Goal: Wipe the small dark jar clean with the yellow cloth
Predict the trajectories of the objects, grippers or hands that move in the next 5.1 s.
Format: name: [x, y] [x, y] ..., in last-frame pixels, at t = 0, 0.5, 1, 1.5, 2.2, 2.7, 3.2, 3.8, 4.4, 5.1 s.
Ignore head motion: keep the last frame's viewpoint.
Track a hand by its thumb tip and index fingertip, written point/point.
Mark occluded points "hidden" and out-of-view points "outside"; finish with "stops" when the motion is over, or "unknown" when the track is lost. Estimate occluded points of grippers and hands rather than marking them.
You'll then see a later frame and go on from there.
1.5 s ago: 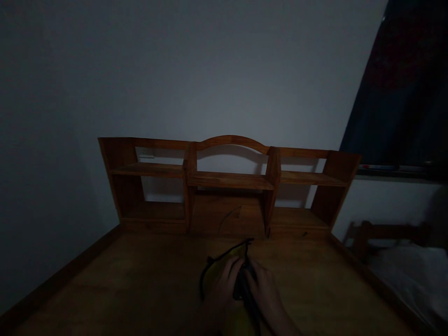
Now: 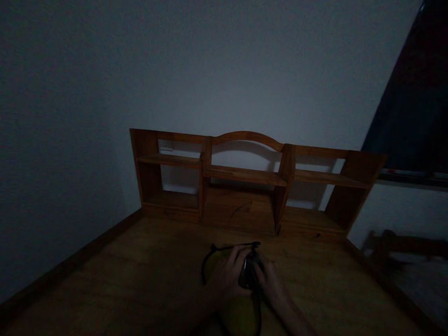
right hand: [253, 262]/[249, 259] [255, 264]/[250, 257] [255, 265]/[250, 259] [256, 267]/[251, 255] [255, 265]/[252, 249] [256, 262]/[254, 248] [257, 260]/[254, 248] [254, 262]/[258, 253] [254, 269]/[250, 255] [254, 263]/[250, 263]

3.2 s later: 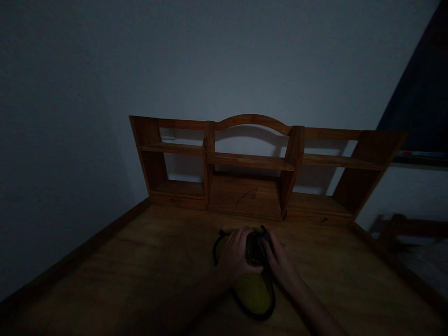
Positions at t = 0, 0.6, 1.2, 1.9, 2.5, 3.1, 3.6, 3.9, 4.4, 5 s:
small dark glass jar: [255, 249] [254, 252] [255, 252] [255, 254] [255, 252] [255, 252] [249, 240] [249, 241] [255, 248] [256, 250]
yellow cloth with black trim: [247, 276] [247, 277] [247, 272] [246, 275] [246, 274] [245, 274] [242, 263] [243, 266] [243, 268] [246, 271]
left hand: [261, 268]/[254, 234] [260, 275]/[257, 236] [260, 272]/[256, 235] [261, 273]/[258, 236] [259, 271]/[257, 236] [263, 271]/[257, 235] [259, 257]/[246, 226] [259, 259]/[247, 226] [262, 264]/[253, 230] [265, 269]/[256, 232]
right hand: [265, 243]/[261, 231] [262, 245]/[266, 237] [262, 251]/[257, 239] [262, 245]/[258, 245] [260, 250]/[258, 236] [263, 245]/[256, 240] [264, 239]/[257, 235] [263, 243]/[258, 236] [258, 243]/[256, 237] [263, 243]/[258, 241]

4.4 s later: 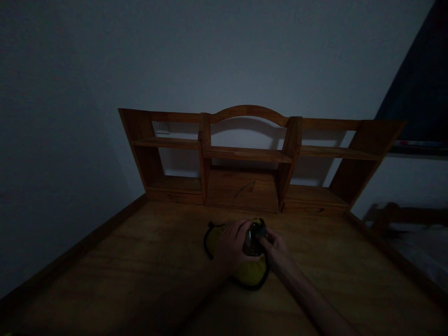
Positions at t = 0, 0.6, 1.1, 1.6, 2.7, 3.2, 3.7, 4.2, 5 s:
small dark glass jar: [253, 240] [254, 242] [251, 238] [253, 245] [250, 239] [251, 241] [256, 247] stops
yellow cloth with black trim: [242, 259] [245, 262] [239, 258] [242, 264] [244, 264] [243, 263] [248, 267] stops
left hand: [260, 255]/[251, 222] [263, 259]/[254, 225] [257, 253]/[251, 221] [261, 261]/[257, 227] [260, 254]/[250, 221] [260, 257]/[254, 224] [264, 266]/[257, 228] stops
right hand: [256, 235]/[254, 229] [261, 235]/[256, 233] [256, 240]/[253, 227] [261, 237]/[258, 232] [261, 231]/[256, 229] [258, 235]/[257, 223] [265, 239]/[260, 226] stops

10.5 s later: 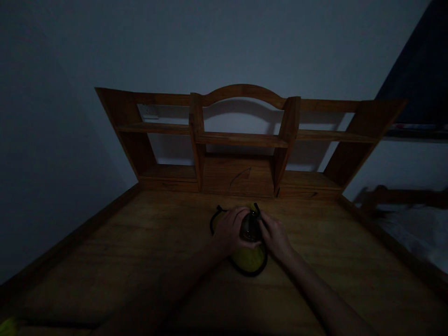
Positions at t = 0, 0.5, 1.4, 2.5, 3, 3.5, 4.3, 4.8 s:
small dark glass jar: [250, 227] [249, 227] [246, 222] [242, 216] stops
left hand: [258, 243]/[249, 212] [258, 243]/[250, 211] [256, 237]/[245, 208] [252, 231]/[238, 203] stops

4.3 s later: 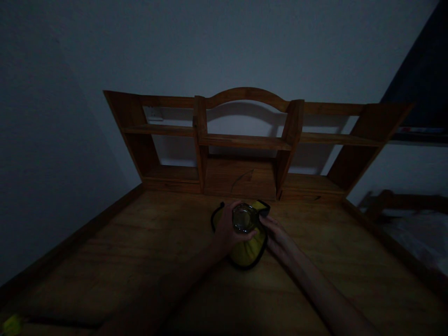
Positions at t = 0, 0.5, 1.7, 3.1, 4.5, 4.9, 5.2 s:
small dark glass jar: [244, 217] [244, 218] [244, 219] [242, 217] [248, 226] stops
left hand: [252, 232]/[240, 204] [253, 233]/[241, 204] [250, 229]/[241, 204] [251, 228]/[238, 203] [252, 242]/[255, 213] [255, 243]/[256, 214] [254, 242]/[252, 211]
right hand: [259, 218]/[254, 213] [259, 220]/[253, 213] [256, 224]/[251, 211] [257, 221]/[253, 212] [252, 225]/[251, 215] [253, 222]/[251, 218] [255, 220]/[252, 221]

